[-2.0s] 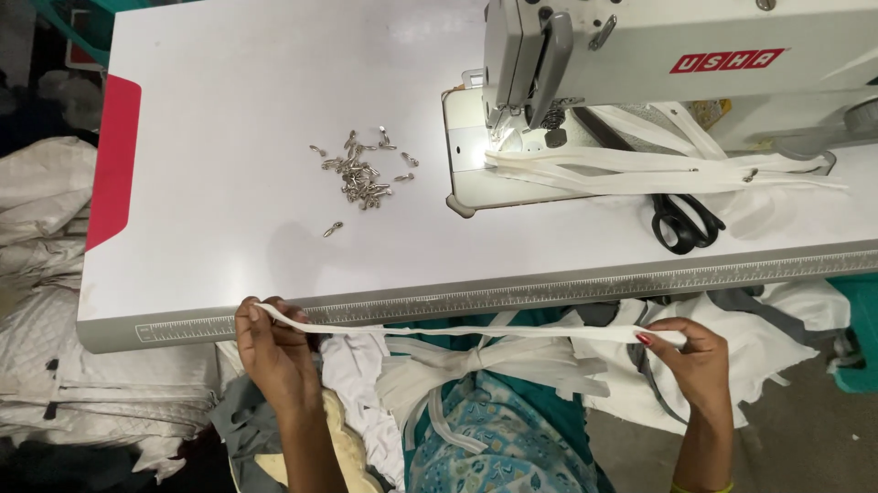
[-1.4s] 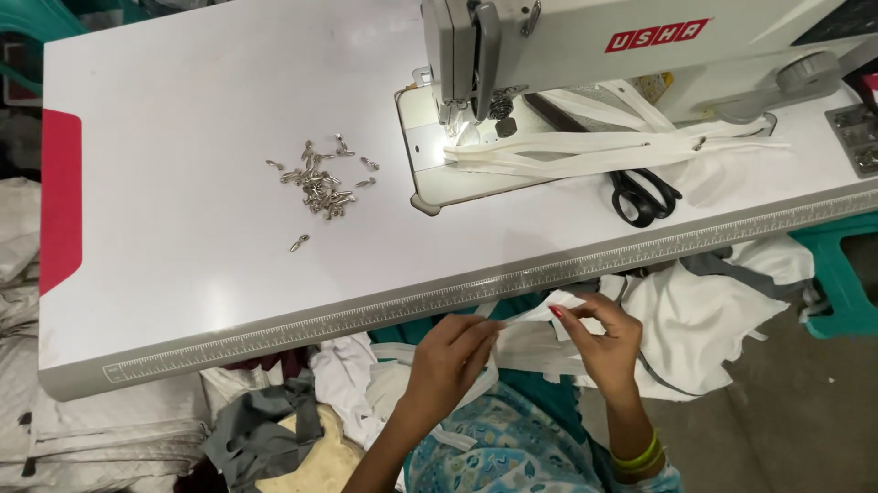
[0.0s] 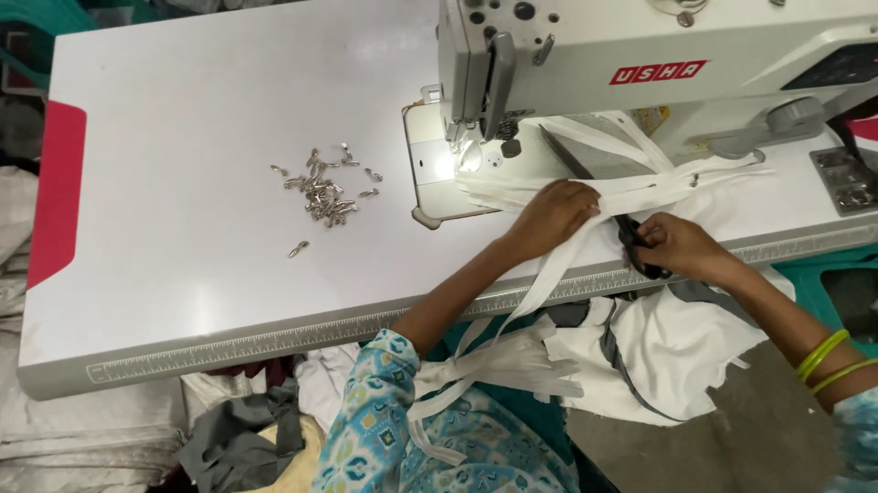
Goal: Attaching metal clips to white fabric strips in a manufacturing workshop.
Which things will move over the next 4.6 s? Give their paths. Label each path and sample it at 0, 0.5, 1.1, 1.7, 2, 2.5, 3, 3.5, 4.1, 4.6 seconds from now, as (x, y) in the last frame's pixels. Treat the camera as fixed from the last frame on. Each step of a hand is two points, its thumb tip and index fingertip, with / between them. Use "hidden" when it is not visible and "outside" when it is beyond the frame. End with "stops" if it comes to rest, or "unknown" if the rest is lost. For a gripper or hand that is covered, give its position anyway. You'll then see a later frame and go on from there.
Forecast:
black tailor's scissors: (621, 223) (662, 302) (627, 344) (613, 343) (610, 342) (616, 288) (588, 207) stops
white zipper strip: (546, 277) (533, 273) (509, 320) (522, 304) (525, 303) (515, 344) (469, 384) (487, 374) (567, 331) (494, 359)
bunch of white zippers with sliders: (617, 185) (607, 168) (588, 155) stops
left hand: (596, 219)/(591, 212) (560, 171)/(554, 163) (552, 252)/(551, 242) (551, 276)/(545, 272) (551, 279)/(545, 276) (534, 315)/(541, 301) (489, 347)/(485, 338) (483, 369)/(479, 353) (346, 209)/(345, 198) (310, 167)/(307, 162)
right hand: (636, 253)/(642, 239) (683, 310)/(704, 367) (649, 401)/(639, 382) (622, 392)/(619, 382) (619, 390)/(611, 378) (622, 328)/(636, 335) (606, 251)/(609, 233) (497, 378)/(496, 346) (644, 313)/(650, 312) (543, 351)/(552, 339)

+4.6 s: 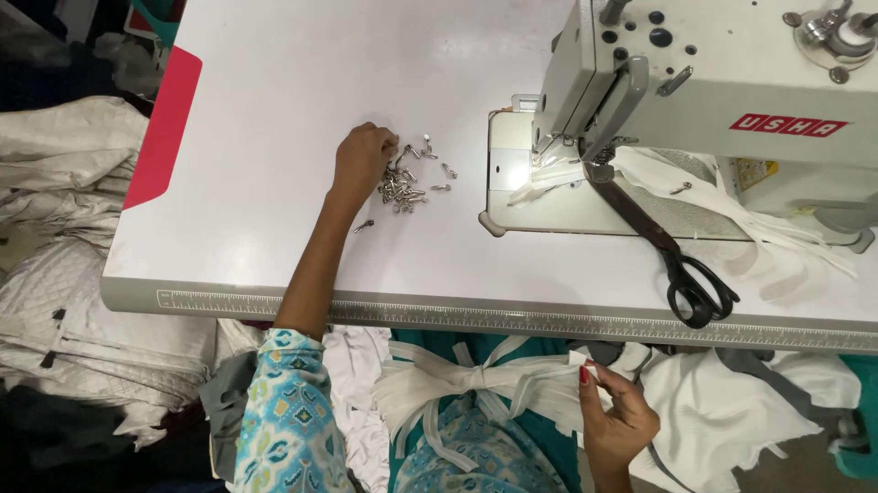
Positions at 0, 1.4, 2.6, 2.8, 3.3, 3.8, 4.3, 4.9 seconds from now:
white zipper strip: (535, 373) (534, 387) (541, 377) (533, 365) (534, 364) (533, 366) (540, 363) (561, 395)
small metal zipper slider: hidden hidden (573, 364) (570, 369) (576, 371) (573, 370) (577, 367) (581, 400)
left hand: (393, 149)/(391, 144) (542, 375)/(549, 357) (557, 366)/(553, 364) (561, 374)/(553, 367) (567, 377)/(561, 368) (565, 371)/(557, 366) (571, 364)/(567, 359) (577, 385)/(560, 361)
right hand: (588, 376)/(600, 366) (553, 369)/(555, 358) (588, 364)/(574, 355) (584, 363)/(569, 361) (589, 368)/(572, 364) (588, 367)/(574, 358) (591, 364)/(582, 352) (583, 369)/(590, 398)

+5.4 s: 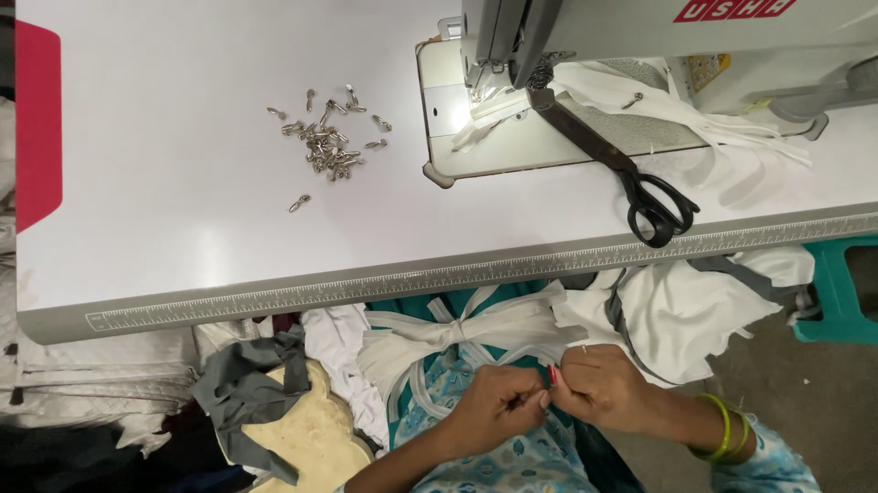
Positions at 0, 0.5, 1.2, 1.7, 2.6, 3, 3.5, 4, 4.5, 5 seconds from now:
white zipper strip: (446, 408) (556, 367) (526, 359) (536, 351) (551, 356) (541, 359) (533, 350) (572, 356) (559, 386) (577, 365)
small metal zipper slider: (553, 358) (549, 367) (522, 359) (531, 353) (539, 355) (538, 365) hidden hidden hidden hidden
left hand: (547, 400)/(527, 405) (538, 370)/(532, 385) (524, 358)/(507, 372) (521, 354)/(516, 370) (529, 355)/(524, 370) (533, 364)/(518, 377) (528, 357)/(521, 372) (567, 375)/(554, 381) (557, 395)/(542, 406) (518, 367)/(514, 369)
right hand: (552, 374)/(585, 385) (547, 392)/(551, 328) (538, 365)/(540, 357) (537, 350)/(534, 345) (545, 374)/(541, 328) (548, 366)/(546, 358) (539, 348)/(537, 345) (576, 362)/(594, 370) (566, 392)/(590, 407) (651, 381)/(651, 398)

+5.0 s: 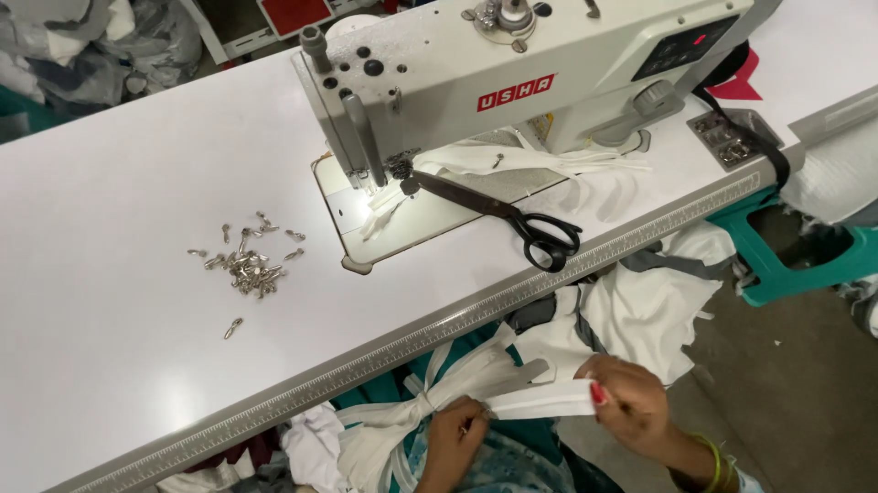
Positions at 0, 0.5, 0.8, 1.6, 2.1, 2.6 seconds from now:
white zipper strip: (528, 403) (632, 386) (561, 410) (600, 354) (633, 325) (648, 357)
bunch of white zippers with sliders: (503, 160) (503, 160) (500, 170) (537, 183) (623, 317) (655, 352)
left hand: (483, 421)/(480, 424) (507, 303)/(508, 276) (519, 188)/(522, 162) (517, 187)/(528, 168) (603, 321)/(623, 284) (586, 370)/(609, 339)
right hand: (582, 398)/(590, 414) (803, 352)/(782, 332) (616, 355)/(594, 351) (635, 322)/(600, 303) (623, 326)/(603, 289) (661, 336)/(649, 342)

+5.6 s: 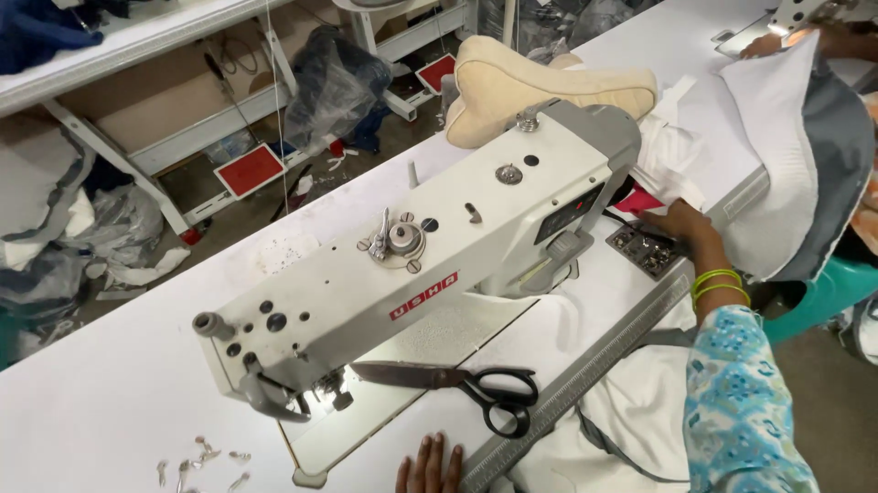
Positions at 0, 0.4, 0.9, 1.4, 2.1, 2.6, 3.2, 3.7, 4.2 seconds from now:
bunch of white zippers with sliders: (668, 151) hidden hidden hidden hidden (677, 225) stops
white zipper strip: hidden hidden hidden hidden outside outside outside outside (636, 435)
left hand: (452, 462)/(453, 445) outside/(473, 471) outside outside outside outside outside outside (197, 492)/(192, 488)
right hand: (637, 214)/(671, 209) (662, 337)/(650, 321) outside outside outside outside/(532, 487) outside unknown

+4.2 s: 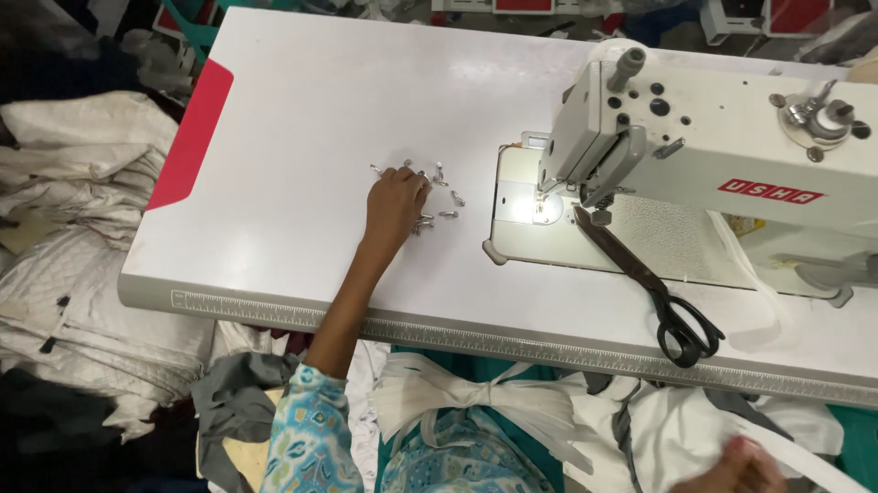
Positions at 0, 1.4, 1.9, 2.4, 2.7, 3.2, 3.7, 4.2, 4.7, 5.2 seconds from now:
white zipper strip: (782, 449) (532, 406) (543, 418) (558, 408) (540, 398) (558, 412) (561, 409) (570, 415) (577, 418) (588, 419)
small metal zipper slider: hidden hidden hidden hidden (535, 402) (572, 400) (574, 403) (582, 414) (587, 412) (600, 420)
left hand: (428, 192)/(426, 187) (509, 418)/(511, 410) (538, 418)/(545, 406) (538, 423)/(546, 412) (524, 403)/(526, 391) (561, 405)/(559, 399) (570, 401)/(563, 397) (579, 412)/(569, 407) (579, 407)/(578, 395) (591, 411)/(590, 386)
right hand: (702, 428)/(709, 428) (527, 423)/(527, 419) (544, 415)/(544, 409) (547, 419)/(549, 415) (548, 413)/(554, 408) (581, 404)/(569, 397) (586, 398)/(575, 387) (594, 407)/(581, 394) (607, 408)/(598, 405) (632, 404)/(604, 416)

